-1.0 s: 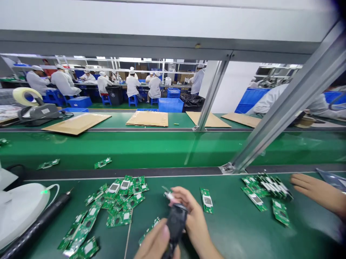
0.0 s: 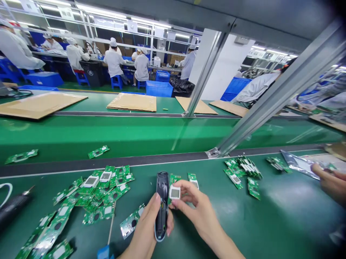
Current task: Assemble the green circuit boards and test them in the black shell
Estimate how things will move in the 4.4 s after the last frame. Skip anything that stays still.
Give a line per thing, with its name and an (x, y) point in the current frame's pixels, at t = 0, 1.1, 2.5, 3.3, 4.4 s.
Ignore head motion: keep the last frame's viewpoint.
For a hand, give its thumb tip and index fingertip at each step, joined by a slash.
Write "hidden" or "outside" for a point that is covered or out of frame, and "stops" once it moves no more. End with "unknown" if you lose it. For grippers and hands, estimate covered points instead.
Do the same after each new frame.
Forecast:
black plastic shell: (161, 206) (164, 221) hidden (160, 211) (162, 217)
green circuit board with display: (175, 191) (169, 195) (195, 180) (196, 176) (196, 176)
green circuit board with display: (132, 221) (132, 221) (132, 221) (173, 193) (171, 194)
left hand: (160, 193)/(171, 201) (163, 194)/(175, 221) unknown
right hand: (172, 201)/(171, 191) (171, 204)/(168, 191) (193, 182)/(195, 180) (171, 202)/(172, 190) (171, 202)/(169, 193)

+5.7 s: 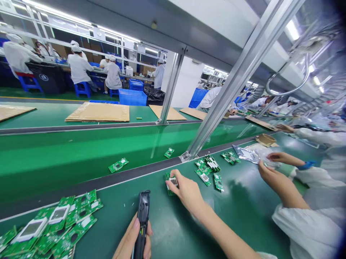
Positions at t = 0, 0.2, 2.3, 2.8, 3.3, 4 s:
black plastic shell: (142, 224) (143, 220) (147, 253) stops
green circuit board with display: (169, 153) (172, 151) hidden hidden (170, 200) (169, 203)
right hand: (171, 177)/(174, 175) (171, 154)/(174, 151) (153, 232)/(147, 206) unknown

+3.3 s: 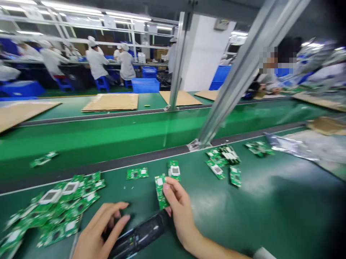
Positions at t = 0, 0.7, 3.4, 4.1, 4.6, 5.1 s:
black plastic shell: (139, 236) (139, 236) (139, 236) (139, 236) (134, 206) (135, 205)
green circuit board with display: (162, 191) (161, 194) (160, 187) (155, 186) (154, 181) (146, 182)
right hand: (165, 183)/(161, 182) (162, 185)/(159, 188) (162, 182)/(158, 183) (159, 186)/(158, 182) (163, 178)/(163, 184) (154, 187)/(161, 169)

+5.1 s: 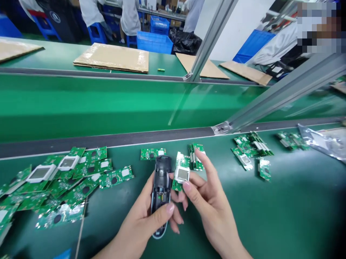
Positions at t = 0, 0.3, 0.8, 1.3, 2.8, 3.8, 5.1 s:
black plastic shell: (161, 196) (160, 199) (161, 204) (162, 209) (164, 199) (160, 196) (156, 190)
green circuit board with display: hidden hidden hidden hidden hidden (194, 168) (190, 190)
green circuit board with display: (182, 173) (173, 182) (173, 183) (170, 183) (214, 155) hidden hidden
left hand: (176, 200)/(170, 170) (178, 206)/(166, 172) (171, 204)/(166, 171) (166, 194)/(167, 173) (158, 189)/(163, 168) (160, 187)/(157, 161) (153, 178)/(152, 162)
right hand: (189, 179)/(192, 154) (173, 193)/(178, 177) (174, 192)/(176, 181) (172, 193)/(171, 180) (205, 158)/(211, 156) (182, 163)/(185, 153) (188, 189)/(189, 178)

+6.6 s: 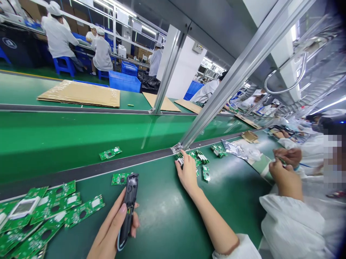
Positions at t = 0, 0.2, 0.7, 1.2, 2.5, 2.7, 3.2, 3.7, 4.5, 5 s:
black plastic shell: (128, 210) (129, 210) (133, 211) (124, 206) (129, 220) (128, 221) (130, 224) (130, 226) (125, 208) (123, 208)
green circuit board with display: (110, 153) (110, 153) (111, 151) (114, 208) (129, 199) (128, 200) (131, 198) (133, 198) (156, 186) (156, 192)
left hand: (125, 197)/(126, 189) (125, 200)/(129, 189) (123, 203)/(137, 191) (130, 204)/(126, 187) (126, 201)/(140, 194) (126, 200)/(142, 198) (129, 204)/(140, 195) (128, 204)/(143, 195) (121, 202)/(127, 187) unknown
right hand: (178, 160)/(180, 150) (177, 160)/(180, 150) (121, 146)/(122, 145) (139, 195)/(144, 182) (138, 203)/(136, 193) (135, 205)/(134, 196) (135, 206)/(134, 194) (135, 209)/(133, 194) (151, 191)/(158, 187) unknown

